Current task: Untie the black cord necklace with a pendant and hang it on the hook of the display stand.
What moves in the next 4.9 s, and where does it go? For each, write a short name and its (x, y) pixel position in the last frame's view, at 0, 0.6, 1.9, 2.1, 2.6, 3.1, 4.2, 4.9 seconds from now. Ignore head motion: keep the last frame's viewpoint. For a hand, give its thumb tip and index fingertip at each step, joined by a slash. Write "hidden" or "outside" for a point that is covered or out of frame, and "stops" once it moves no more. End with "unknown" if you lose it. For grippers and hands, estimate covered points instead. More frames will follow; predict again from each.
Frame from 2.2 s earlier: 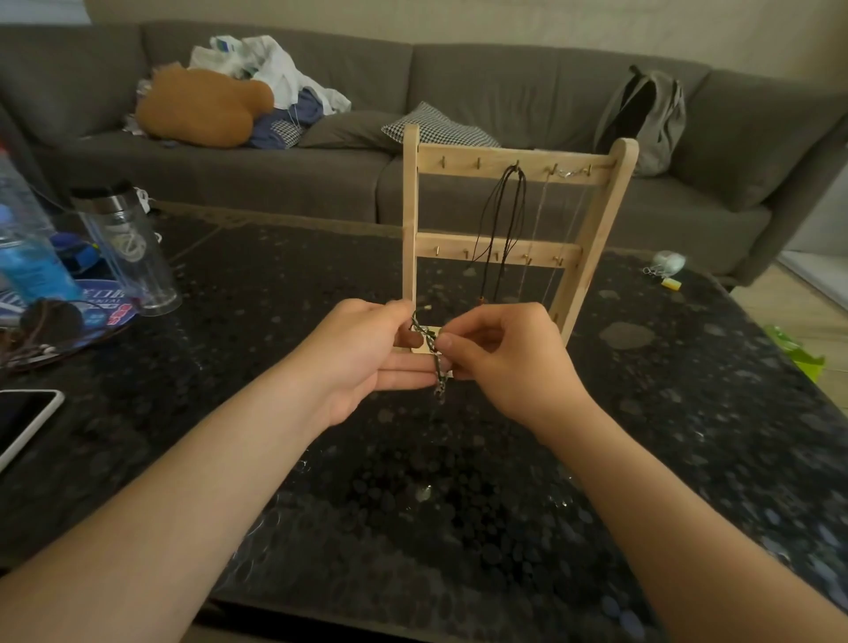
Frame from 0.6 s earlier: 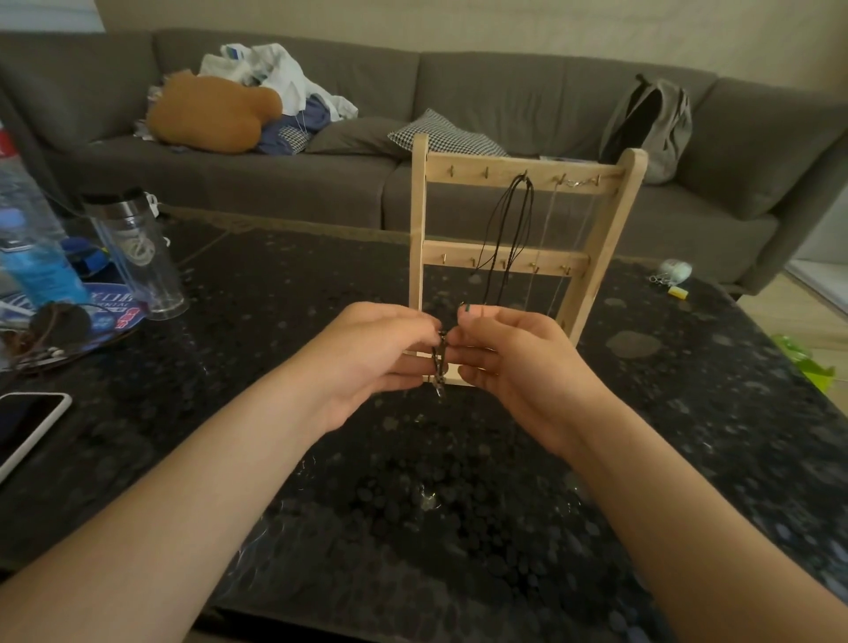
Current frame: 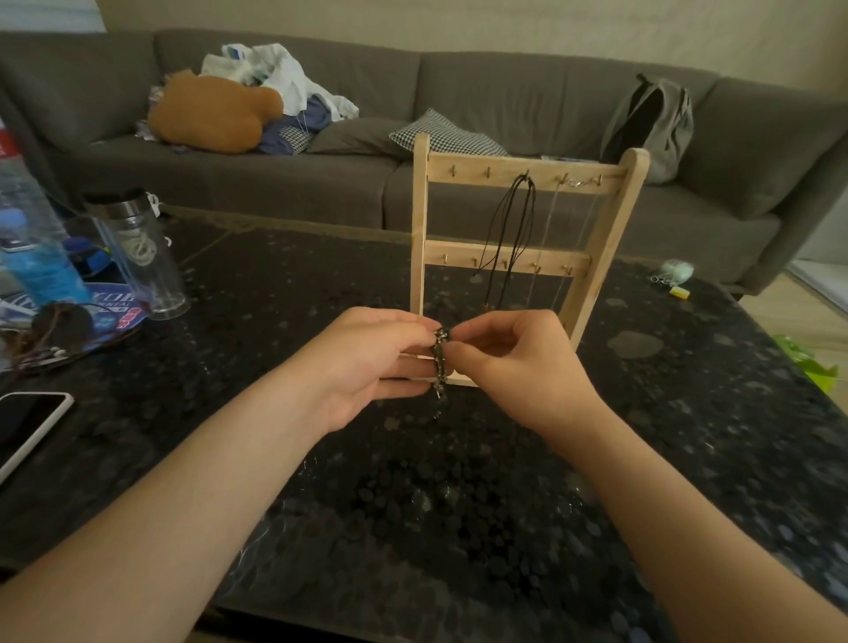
black cord necklace with gold clasp: (440, 353) (436, 361) (431, 383) (421, 391) (426, 386) (416, 401) (421, 379) (416, 363)
silver chain necklace: (440, 384) (427, 405) (406, 403) (409, 395) (416, 386) (417, 390) (416, 375) (409, 379)
left hand: (430, 341)/(443, 333) (433, 345)/(453, 363) (418, 383)/(438, 402) (429, 372)/(453, 397) (421, 357)/(445, 375) (432, 372)/(451, 386) (421, 351)/(437, 350) (420, 319)/(430, 327)
right hand: (450, 342)/(449, 338) (471, 319)/(455, 327) (506, 316)/(503, 295) (485, 351)/(478, 335) (439, 392)/(428, 365) (426, 396)/(431, 386) (442, 344)/(437, 344) (429, 379)/(433, 365)

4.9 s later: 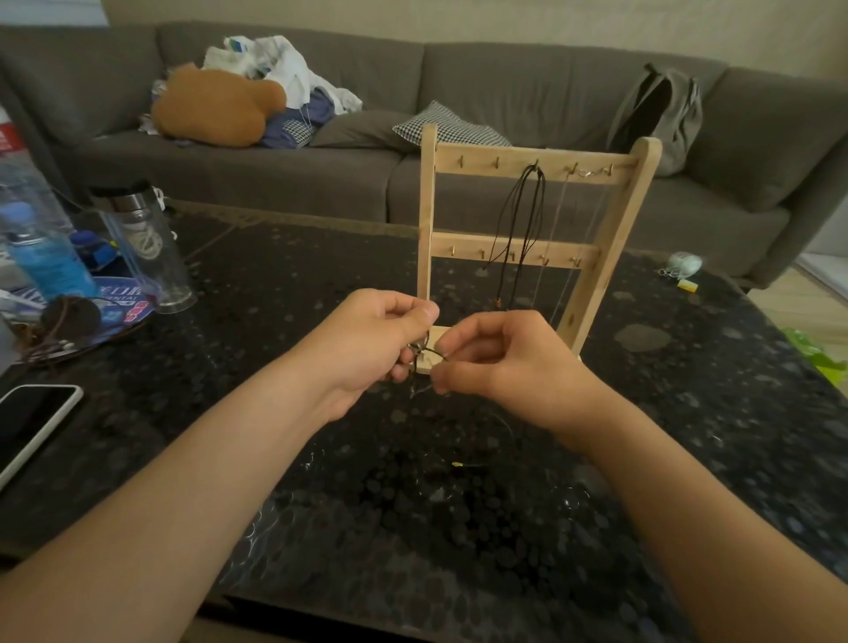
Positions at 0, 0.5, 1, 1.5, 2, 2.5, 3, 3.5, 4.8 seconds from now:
black cord necklace with gold clasp: (424, 355) (437, 356) (432, 345) (445, 352) (452, 362) (445, 355) (457, 351) (446, 354) (450, 350)
silver chain necklace: (417, 371) (424, 391) (408, 337) (442, 340) (441, 380) (437, 361) (456, 366) (450, 373) (438, 384)
left hand: (427, 311)/(438, 320) (438, 348)/(443, 322) (431, 353)/(428, 331) (426, 332)/(446, 323) (430, 333)/(442, 325) (440, 327)/(454, 311) (412, 293)/(432, 304) (450, 313)/(434, 343) (426, 286)/(427, 309)
right hand: (437, 371)/(441, 357) (458, 347)/(457, 357) (500, 321)/(498, 362) (454, 338)/(459, 337) (455, 335)/(449, 335) (466, 328)/(449, 332) (474, 331)/(453, 334) (466, 335)/(451, 350) (451, 344)/(446, 362)

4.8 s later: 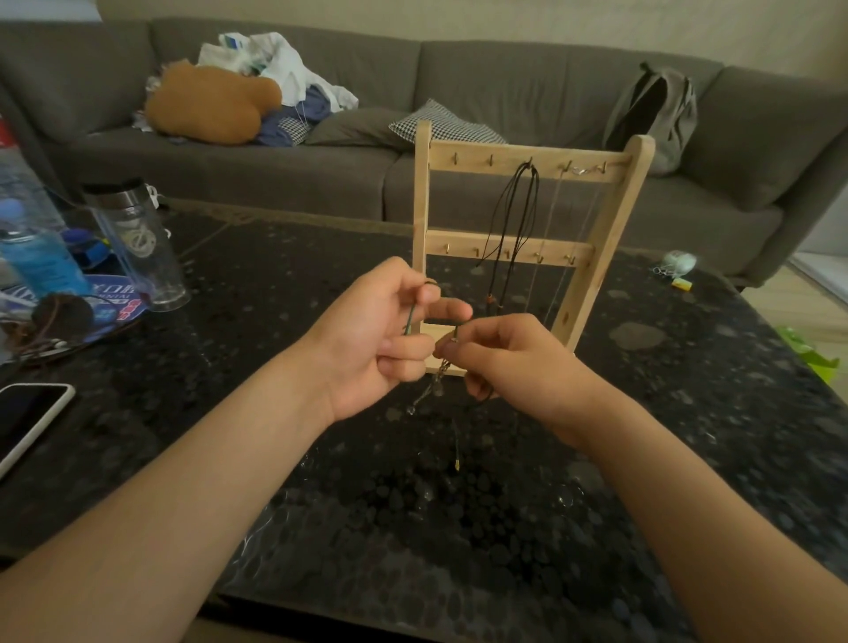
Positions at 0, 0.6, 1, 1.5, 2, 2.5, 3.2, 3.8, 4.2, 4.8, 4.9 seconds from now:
black cord necklace with gold clasp: (444, 347) (441, 358) (449, 361) (430, 371) (441, 381) (441, 351) (438, 339) (435, 344) (444, 350) (430, 339) (429, 332)
silver chain necklace: (432, 382) (420, 372) (439, 364) (434, 389) (445, 412) (469, 404) (449, 356) (445, 388) (442, 408) (450, 394) (447, 388)
left hand: (420, 283)/(420, 307) (408, 351)/(371, 320) (403, 327)/(398, 390) (426, 363)/(427, 376) (446, 374)/(433, 377) (432, 347)/(439, 343) (418, 319)/(424, 318) (438, 327)/(455, 320) (445, 338)/(452, 329) (397, 280)/(386, 301) (391, 264)/(387, 283)
right hand: (445, 342)/(440, 360) (465, 338)/(443, 351) (492, 333)/(487, 363) (484, 358)/(482, 363) (447, 366)/(436, 368) (452, 345)/(451, 336) (457, 339)/(456, 316) (443, 324)/(442, 336) (458, 331)/(446, 344) (472, 339)/(465, 357) (476, 343)/(472, 361)

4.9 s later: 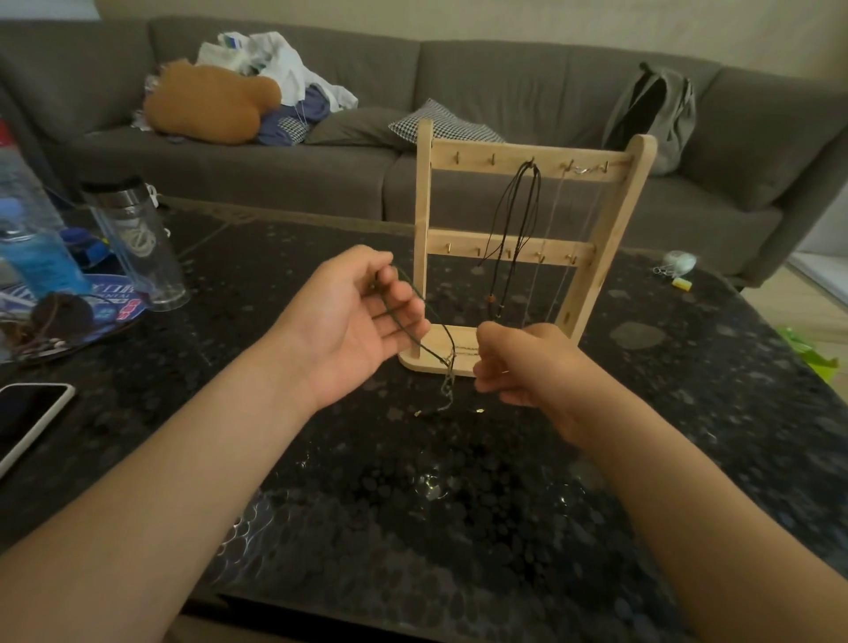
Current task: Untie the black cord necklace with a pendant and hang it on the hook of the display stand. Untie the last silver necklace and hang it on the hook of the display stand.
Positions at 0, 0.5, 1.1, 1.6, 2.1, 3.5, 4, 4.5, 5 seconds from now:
black cord necklace with gold clasp: (431, 331) (427, 332) (460, 295) (447, 311) (462, 348) (481, 495) (424, 400) (430, 366) (482, 374)
silver chain necklace: (449, 387) (486, 403) (476, 410) (476, 410) (476, 410) (419, 453) (425, 423) (448, 431) (448, 431)
left hand: (393, 264)/(389, 282) (361, 247)/(375, 258) (437, 305)/(435, 305) (430, 323)/(448, 355) (452, 367)/(462, 382) (378, 445)/(386, 442) (432, 361)/(426, 390) (410, 307)/(424, 321) (382, 260)/(395, 269)
right hand: (478, 343)/(474, 361) (491, 400)/(522, 389) (444, 337)/(441, 363) (473, 292)/(453, 317) (515, 272)/(484, 298) (420, 424)/(416, 418) (432, 371)/(432, 380) (451, 371)/(454, 389) (506, 365)/(510, 354)

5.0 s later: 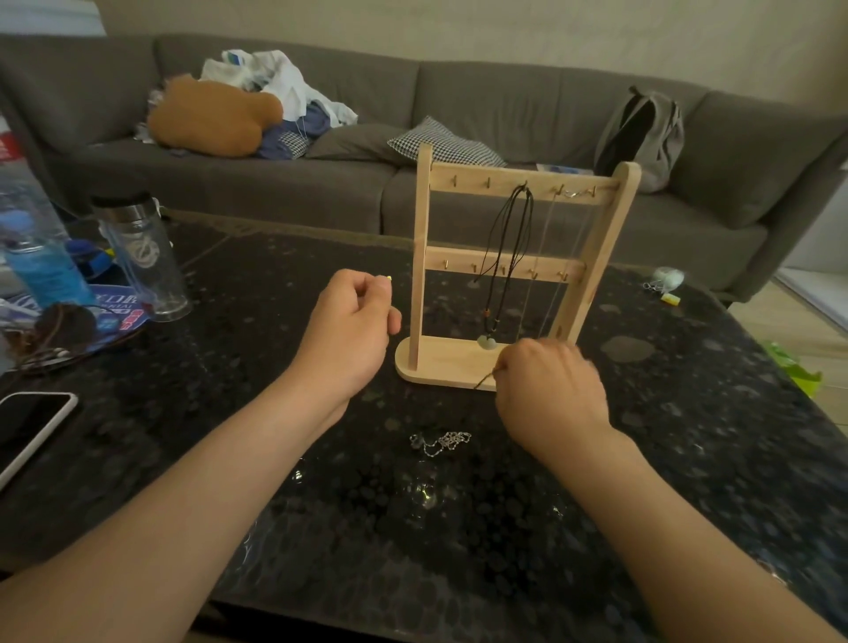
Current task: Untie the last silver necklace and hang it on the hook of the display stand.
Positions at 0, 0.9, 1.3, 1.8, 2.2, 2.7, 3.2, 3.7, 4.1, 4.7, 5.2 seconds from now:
black cord necklace with gold clasp: (477, 386) (452, 376) (448, 367) (461, 318) (458, 320) (456, 329) (456, 324) (462, 314) (471, 309) (488, 272) (481, 276)
left hand: (383, 276)/(395, 285) (435, 299)/(447, 311) (457, 322)/(466, 341) (450, 311)/(462, 313) (451, 319)/(461, 320) (450, 331)/(459, 322) (460, 331)/(470, 320) (467, 317)/(476, 305) (453, 255)/(460, 250) (458, 172)/(464, 169) (467, 196)/(464, 192)
right hand: (500, 378)/(505, 367) (475, 338)/(454, 350) (470, 318)/(445, 321) (477, 321)/(468, 317) (468, 323)/(461, 315) (468, 328)/(461, 328) (476, 309)/(467, 333) (478, 301)/(470, 318) (495, 254)/(485, 277) (530, 175)/(535, 172) (507, 182)/(513, 191)

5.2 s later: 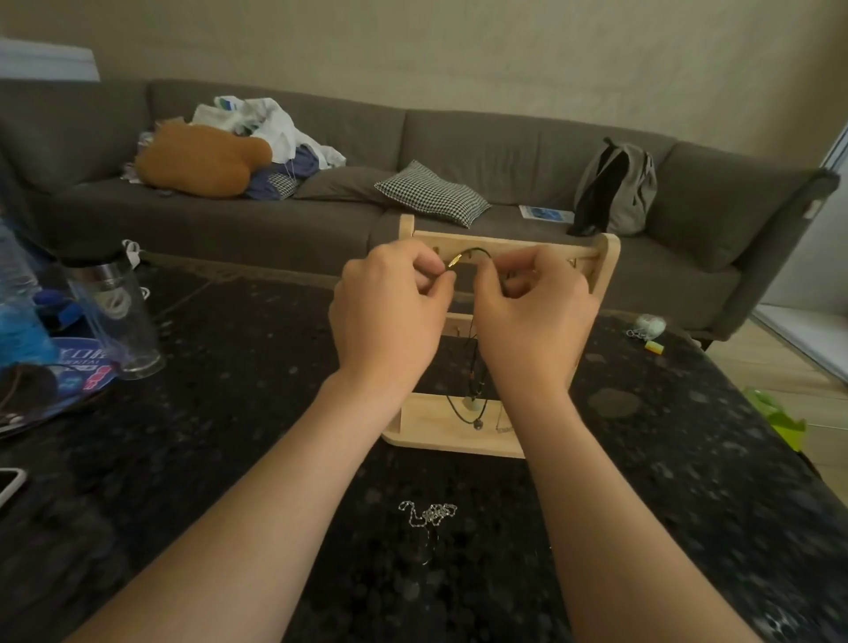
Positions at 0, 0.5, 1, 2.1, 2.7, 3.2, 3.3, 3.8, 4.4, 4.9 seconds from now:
black cord necklace with gold clasp: (464, 347) (446, 348) (457, 339) stops
silver chain necklace: (428, 513) (428, 513) (428, 513) (426, 496) (450, 485) (437, 446) (441, 434) (415, 449) (436, 413) (431, 332)
left hand: (448, 266)/(445, 262) (455, 318)/(455, 315) (413, 330)/(407, 359) (410, 525)/(393, 526) (449, 429)/(461, 436) (413, 387)/(423, 395) (411, 385)/(420, 386) (422, 389)/(460, 405) (421, 361)/(429, 367) (413, 270)/(414, 261)
right hand: (488, 253)/(494, 262) (466, 293)/(471, 287) (492, 340)/(479, 370) (451, 464)/(443, 469) (468, 389)/(454, 419) (488, 396)/(483, 402) (488, 401)/(480, 403) (447, 424)/(430, 404) (460, 361)/(445, 376) (459, 254)/(458, 255)

